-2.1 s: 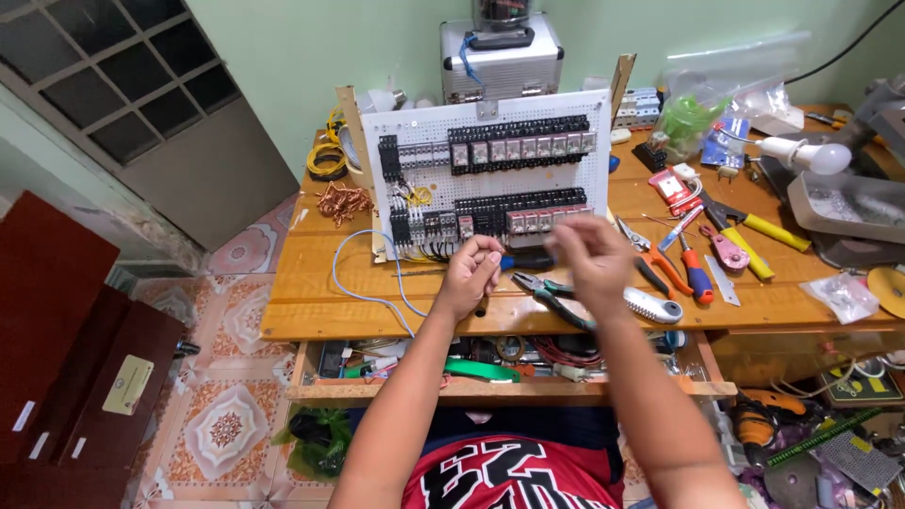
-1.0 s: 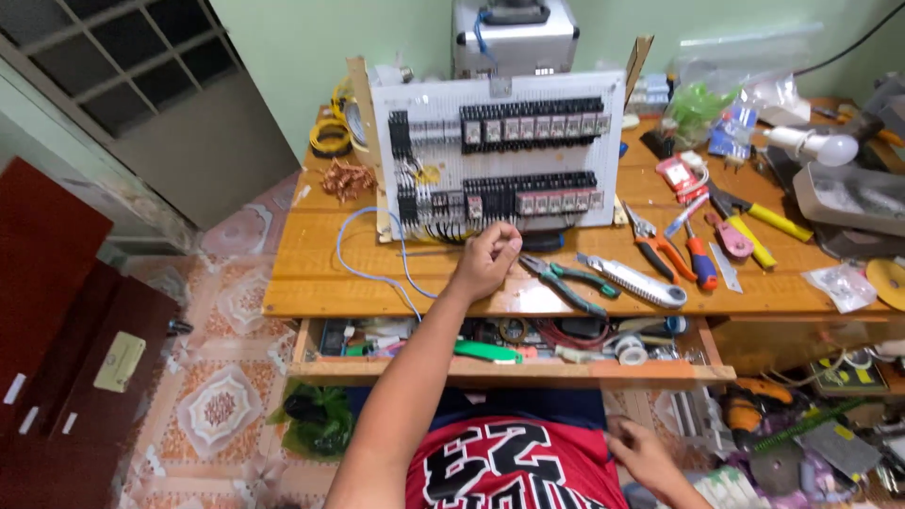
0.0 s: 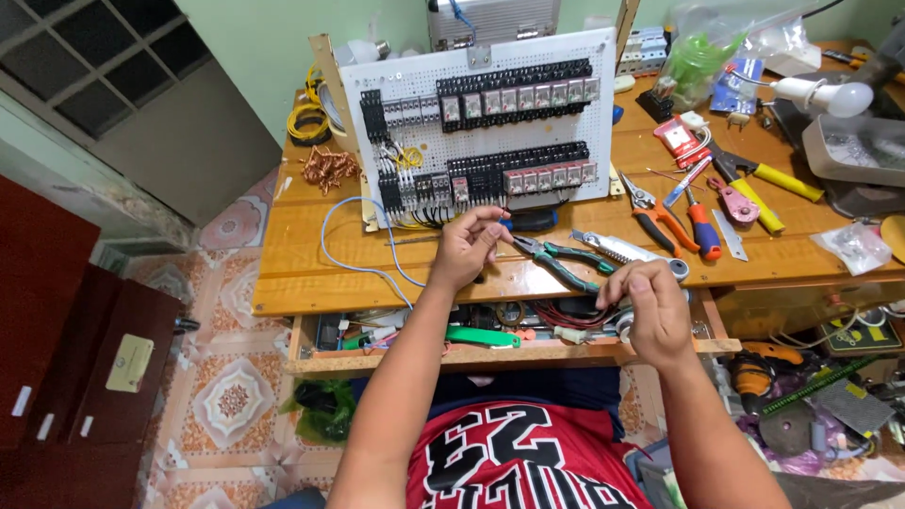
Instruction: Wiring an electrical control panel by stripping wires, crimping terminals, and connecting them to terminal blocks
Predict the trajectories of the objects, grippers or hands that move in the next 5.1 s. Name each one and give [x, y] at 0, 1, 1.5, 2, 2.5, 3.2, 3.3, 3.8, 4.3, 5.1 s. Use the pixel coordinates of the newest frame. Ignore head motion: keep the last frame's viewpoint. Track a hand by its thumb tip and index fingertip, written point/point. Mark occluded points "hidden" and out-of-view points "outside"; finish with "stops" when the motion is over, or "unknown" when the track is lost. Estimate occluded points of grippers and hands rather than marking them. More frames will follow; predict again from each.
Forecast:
white utility knife: [629, 253] [629, 253] [629, 253] [629, 253] [629, 253] [629, 253] [629, 253] [628, 228] [553, 262] [528, 224]
left hand: [499, 224]/[506, 213] [517, 228]/[523, 224] [497, 235]/[498, 235] [484, 234]/[483, 238] [520, 233]/[516, 214] [477, 221]/[484, 211] [478, 222]/[483, 209] [481, 221]/[484, 211] [476, 222]/[482, 209] [486, 224]/[485, 215]
right hand: [634, 274]/[617, 296] [549, 190]/[538, 210] [557, 185]/[546, 203] [607, 160]/[588, 177] [542, 198]/[541, 210] [626, 172]/[628, 163] [618, 209]/[625, 200] [623, 244]/[621, 215] [550, 281]/[548, 247] [525, 234]/[518, 208]

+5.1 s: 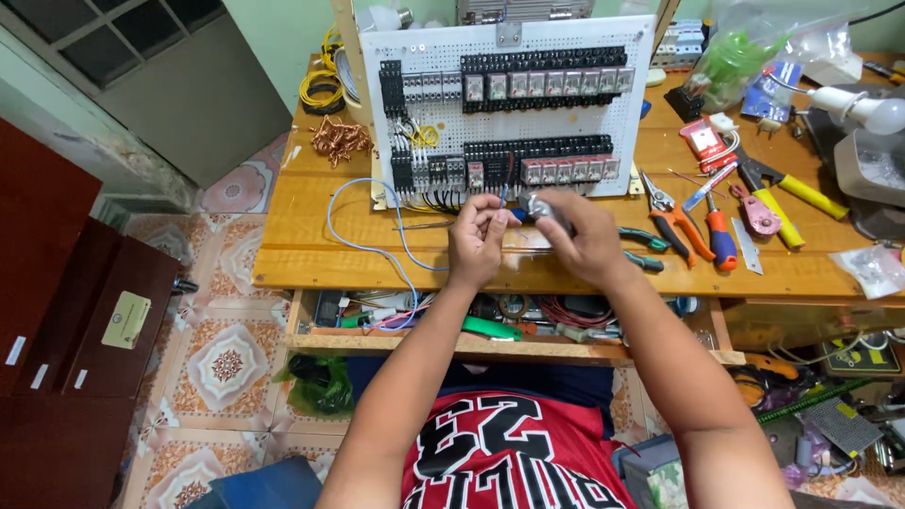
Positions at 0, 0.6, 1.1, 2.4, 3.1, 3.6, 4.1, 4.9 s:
left hand: [502, 211]/[502, 202] [504, 212]/[508, 199] [508, 213]/[514, 199] [519, 219]/[519, 203] stops

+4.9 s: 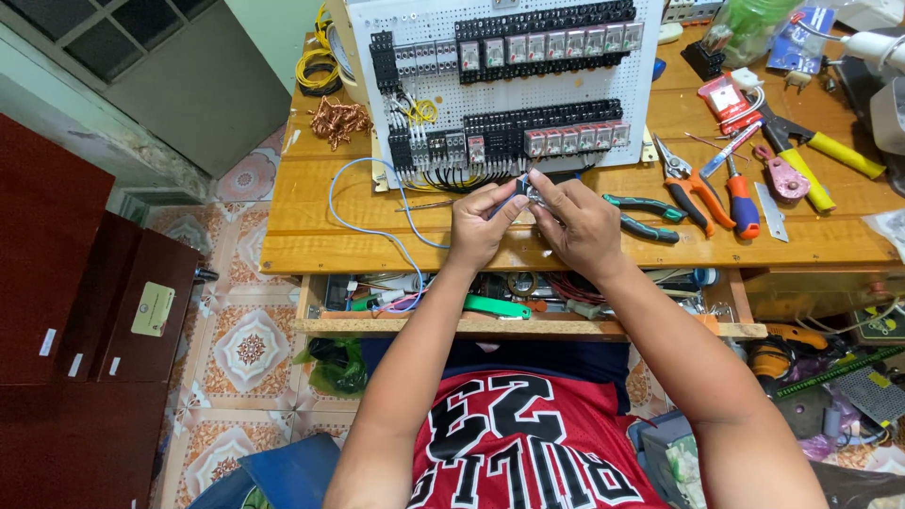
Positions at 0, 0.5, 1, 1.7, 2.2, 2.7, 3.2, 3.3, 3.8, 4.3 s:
light blue wire: [397, 180] [397, 180] [399, 179] [398, 179] [395, 178] [397, 179] [397, 180] [396, 179] [398, 179] [378, 168]
white utility knife: [537, 198] [536, 199] [537, 199] [538, 199] [540, 198] [537, 198] [537, 200] [537, 198] [544, 195] [607, 204]
left hand: [525, 199]/[518, 179] [526, 201]/[518, 176] [527, 202]/[518, 180] [529, 202]/[519, 182] [531, 200]/[518, 174] [527, 199]/[514, 169] [524, 198]/[512, 171] [524, 198]/[512, 171] [510, 187]/[506, 173] [430, 184]/[452, 166]
right hand: [537, 205]/[531, 175] [536, 206]/[530, 176] [536, 206]/[532, 176] [539, 206]/[534, 177] [539, 203]/[536, 174] [536, 205]/[531, 175] [536, 204]/[531, 176] [537, 204]/[531, 177] [542, 202]/[541, 171] [601, 213]/[607, 192]

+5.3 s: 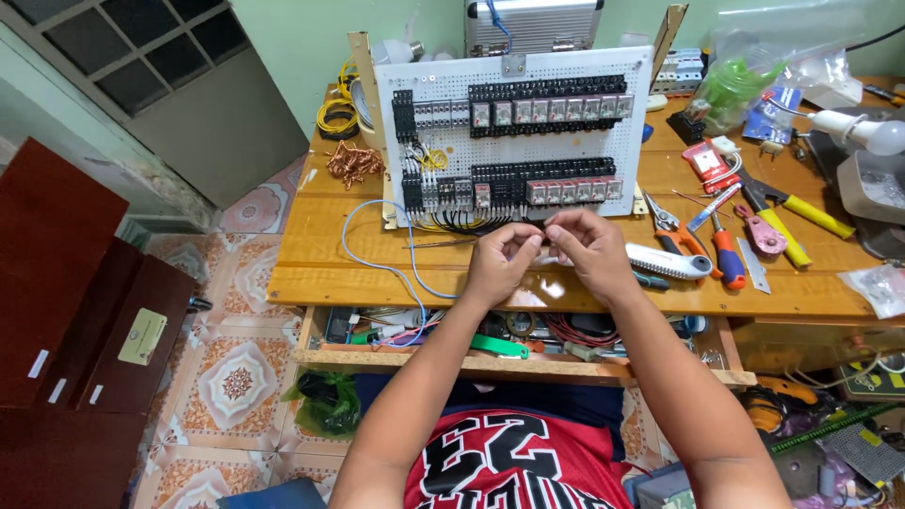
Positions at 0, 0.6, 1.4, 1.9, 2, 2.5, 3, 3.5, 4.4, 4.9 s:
light blue wire: [409, 223] [408, 223] [410, 225] [412, 225] [412, 225] [411, 227] [416, 234] [418, 232] [431, 234] [421, 235]
left hand: [538, 239]/[543, 234] [525, 235]/[529, 231] [519, 233]/[518, 233] [511, 231]/[511, 232] [506, 231]/[507, 231] [521, 232]/[518, 231] [504, 233]/[500, 235] [491, 245]/[488, 248] [496, 287]/[490, 280] [490, 313]/[481, 295]
right hand: [552, 230]/[550, 220] [536, 244]/[536, 248] [527, 252]/[527, 265] [526, 254]/[526, 264] [525, 255]/[525, 265] [558, 225]/[557, 232] [534, 234]/[533, 240] [528, 256]/[528, 271] [506, 251]/[505, 258] [492, 287]/[487, 272]

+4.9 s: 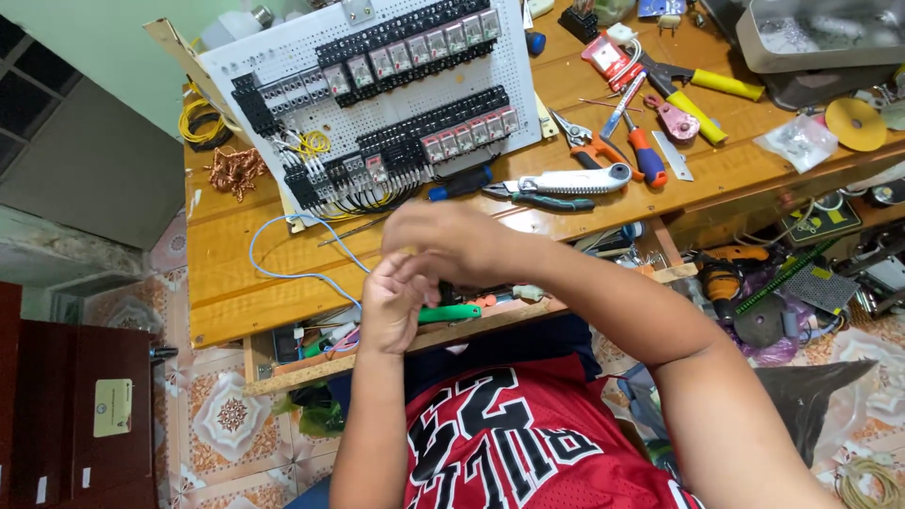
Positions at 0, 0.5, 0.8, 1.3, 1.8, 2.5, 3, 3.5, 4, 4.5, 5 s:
light blue wire: [328, 226] [322, 224] [317, 224] [317, 222] [314, 221] [202, 323] [83, 468] [210, 301] [161, 322] [190, 323] [189, 334]
white utility knife: [568, 181] [559, 184] [551, 184] [559, 161] [554, 196] stops
green and black pliers: [540, 197] [540, 197] [540, 197] [540, 197] [519, 199] [565, 175] [309, 307] [199, 387] [209, 399] [228, 385] [252, 378]
wooden drawer full of tools: [467, 308] [467, 308] [467, 308] [463, 315] [458, 329] [312, 492] stops
left hand: [428, 283]/[413, 268] [393, 324]/[390, 310] [408, 338]/[403, 342] [420, 334]/[415, 338] [424, 356]/[416, 364] [218, 399]/[224, 399] [115, 338]/[134, 344] [233, 344]/[222, 333] [249, 347]/[236, 338] [249, 346]/[250, 338] [256, 337]/[252, 336]
right hand: [402, 268]/[394, 252] [560, 213]/[553, 170] [569, 183]/[561, 158] [570, 170]/[563, 147] [543, 199]/[545, 166] [587, 170]/[579, 140] [369, 266]/[396, 248] [282, 334]/[310, 309] [289, 335]/[313, 320] [294, 339]/[314, 324] [308, 347]/[328, 338]

